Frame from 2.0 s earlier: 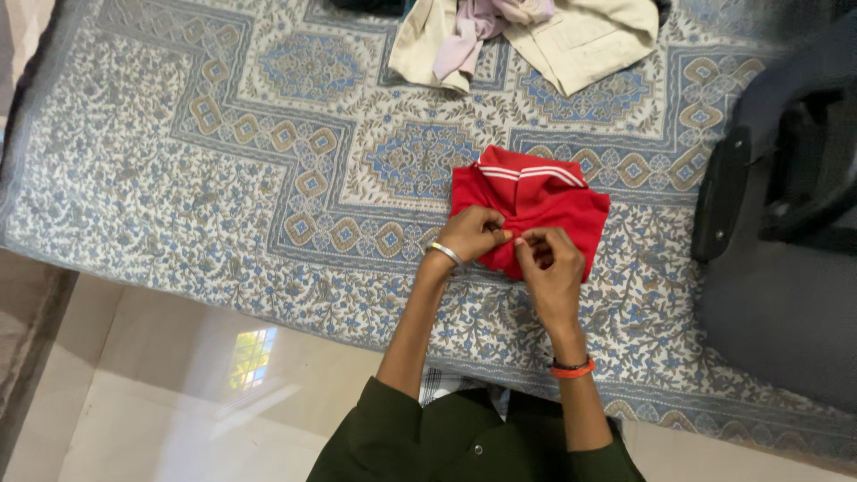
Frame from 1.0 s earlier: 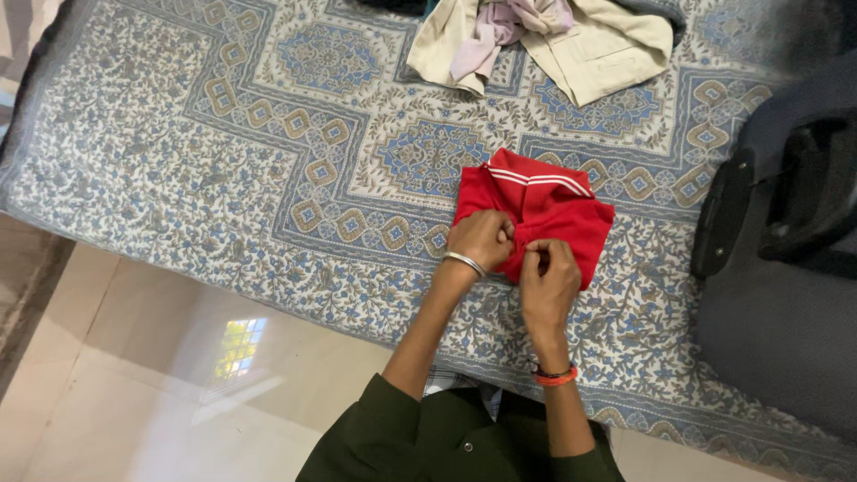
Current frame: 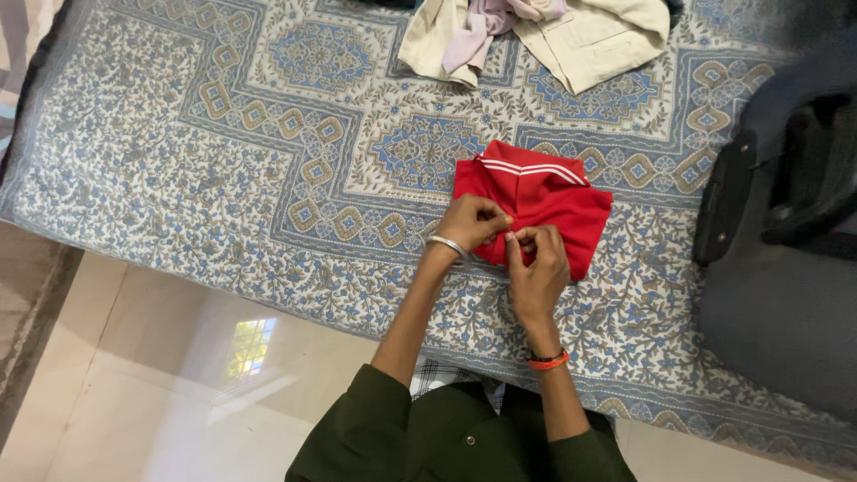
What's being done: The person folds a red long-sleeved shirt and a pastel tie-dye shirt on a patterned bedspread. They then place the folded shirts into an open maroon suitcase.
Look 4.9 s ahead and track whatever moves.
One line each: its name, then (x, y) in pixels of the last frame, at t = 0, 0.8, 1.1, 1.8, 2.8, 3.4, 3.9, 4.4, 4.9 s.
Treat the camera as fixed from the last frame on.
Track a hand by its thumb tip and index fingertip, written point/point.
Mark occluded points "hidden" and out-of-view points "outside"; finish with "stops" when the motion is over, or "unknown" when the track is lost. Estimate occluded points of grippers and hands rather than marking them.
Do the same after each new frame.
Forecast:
red polo shirt with white-striped collar: (533, 212) (522, 225) (529, 221) (535, 228) (642, 181) outside outside outside outside
left hand: (511, 222)/(506, 223) (494, 176)/(497, 200) (504, 155)/(501, 189) (495, 197)/(491, 198) (509, 157)/(519, 148) outside outside outside outside
right hand: (510, 236)/(520, 239) (543, 182)/(551, 179) (566, 232)/(556, 236) (565, 224)/(582, 212) (703, 244)/(738, 166) outside outside outside outside

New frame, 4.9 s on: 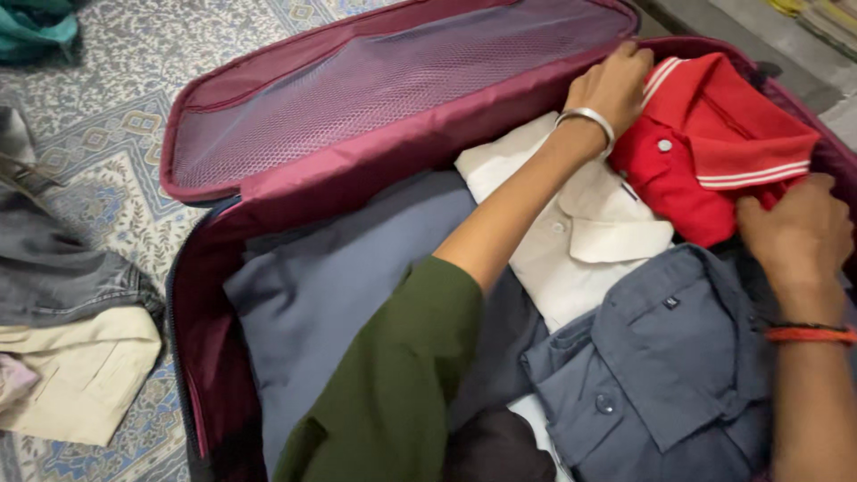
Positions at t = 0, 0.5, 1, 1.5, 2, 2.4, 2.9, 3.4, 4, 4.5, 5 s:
red polo shirt with white-striped collar: (714, 147) (687, 150) (674, 162) (670, 247) hidden hidden hidden hidden hidden hidden hidden
pastel tie-dye shirt: (11, 380) (11, 380) (11, 380) (11, 380) (11, 380) (11, 380) outside (15, 431) outside outside outside
left hand: (638, 84)/(650, 69) (664, 164)/(660, 137) (569, 186)/(553, 124) (418, 370)/(387, 295) outside/(120, 442) outside outside outside outside outside outside
right hand: (748, 204)/(815, 193) (681, 194)/(722, 165) (682, 195)/(731, 166) (493, 349)/(517, 271) outside (175, 439)/(135, 405) (39, 412)/(23, 388) outside outside outside outside

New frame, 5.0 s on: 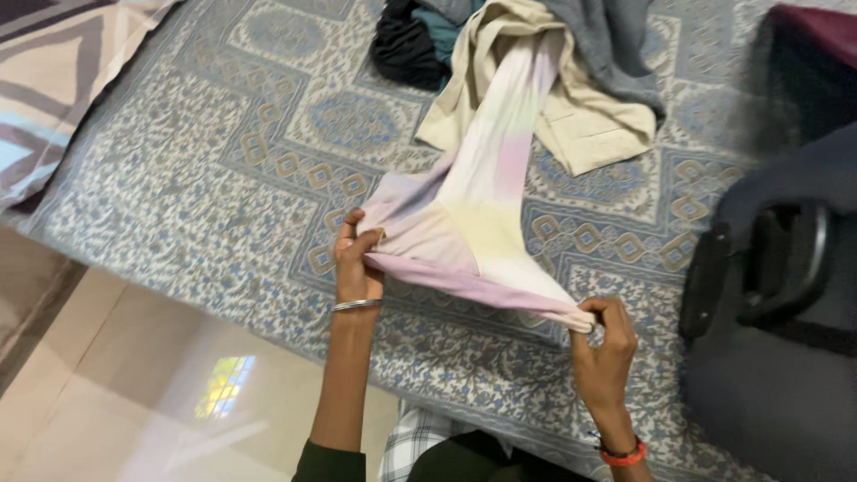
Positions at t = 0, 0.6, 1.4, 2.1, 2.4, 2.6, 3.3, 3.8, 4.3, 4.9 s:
pastel tie-dye shirt: (475, 214) (478, 220) (454, 206) (450, 205) (454, 213) (440, 230) (416, 225) (410, 211) (423, 215) (440, 231)
left hand: (378, 232)/(364, 209) (356, 256)/(343, 235) (474, 309)/(449, 240) (493, 287)/(478, 254) (436, 254)/(445, 232) (358, 253)/(391, 223) (451, 294)/(396, 256) (372, 265)/(362, 243) (287, 180)/(284, 167) (379, 272)/(352, 214)
right hand: (575, 315)/(586, 310) (637, 310)/(601, 292) (477, 293)/(475, 267) (451, 292)/(454, 235) (513, 289)/(519, 229) (475, 275)/(511, 211) (469, 239)/(474, 235) (473, 240)/(472, 207) (514, 129)/(513, 120) (505, 249)/(518, 241)

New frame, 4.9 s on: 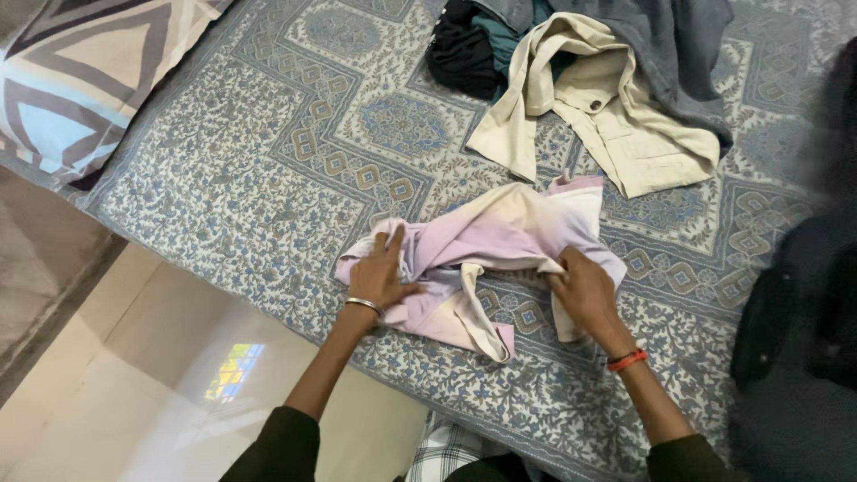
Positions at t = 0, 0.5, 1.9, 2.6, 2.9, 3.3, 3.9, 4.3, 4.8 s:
pastel tie-dye shirt: (485, 252) (550, 152) (459, 232) (449, 222) (444, 217) (422, 202) (436, 202) (436, 212) (448, 231)
left hand: (418, 288)/(396, 228) (430, 58)/(436, 44) (313, 316)/(325, 285) (371, 187)/(355, 187) (373, 201)/(360, 197) (290, 214)/(290, 209) (284, 287)/(277, 288) (311, 303)/(277, 275) (533, 375)/(532, 332)
right hand: (549, 274)/(563, 267) (726, 118)/(722, 109) (576, 380)/(596, 342) (392, 135)/(400, 119) (380, 118)/(389, 105) (362, 126)/(354, 88) (338, 315)/(335, 291) (395, 313)/(387, 291) (567, 380)/(573, 333)

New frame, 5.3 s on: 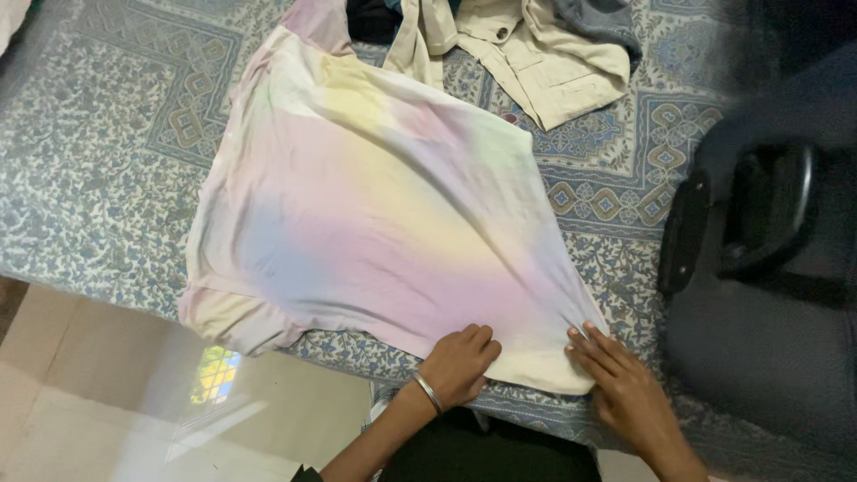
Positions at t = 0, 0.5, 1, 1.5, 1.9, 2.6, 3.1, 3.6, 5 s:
pastel tie-dye shirt: (388, 221) (382, 225) (373, 212) (368, 216) (362, 213) (411, 223) (411, 205) (413, 186) (430, 212)
left hand: (480, 378)/(490, 355) (468, 204)/(489, 201) (414, 184)/(460, 173) (419, 198)/(448, 186) (420, 197)/(452, 182) (414, 145)/(425, 138) (365, 74)/(374, 68) (369, 57)/(377, 12) (345, 299)/(367, 271)
right hand: (598, 384)/(563, 347) (527, 215)/(554, 181) (512, 164)/(521, 149) (431, 221)/(425, 194) (470, 182)/(475, 165) (620, 141)/(645, 110) (619, 102)/(627, 97) (608, 108)/(635, 65) (616, 371)/(614, 340)

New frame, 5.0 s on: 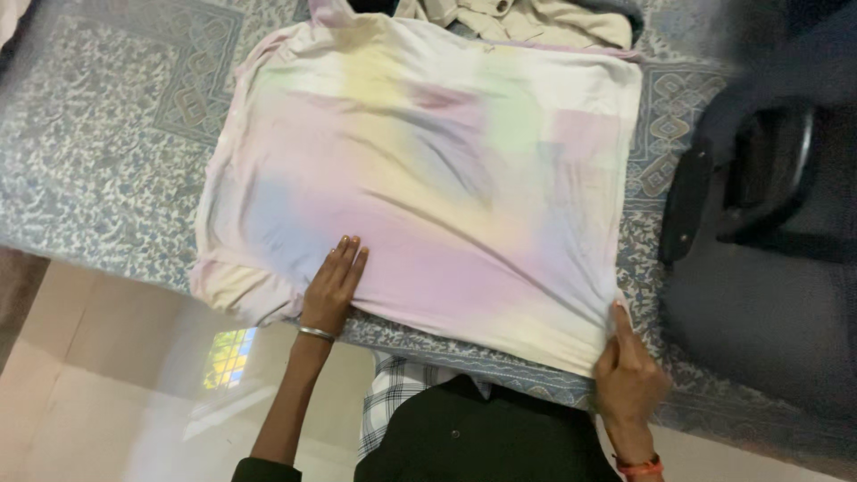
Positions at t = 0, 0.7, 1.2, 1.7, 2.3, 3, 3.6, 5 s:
pastel tie-dye shirt: (426, 187) (420, 197) (416, 194) (415, 182) (430, 164) (413, 164) (406, 157) (390, 141)
left hand: (346, 279)/(366, 250) (311, 311)/(323, 283) (291, 318)/(299, 298) (265, 297)/(275, 276) (317, 189)/(306, 187) (254, 257)/(208, 250) (193, 201)/(194, 186) (211, 208)/(205, 217)
right hand: (621, 340)/(618, 309) (616, 344)/(618, 313) (480, 353)/(485, 325) (562, 337)/(558, 325) (615, 237)/(615, 236) (446, 266)/(441, 242) (291, 211)/(285, 199) (258, 131)/(261, 114)

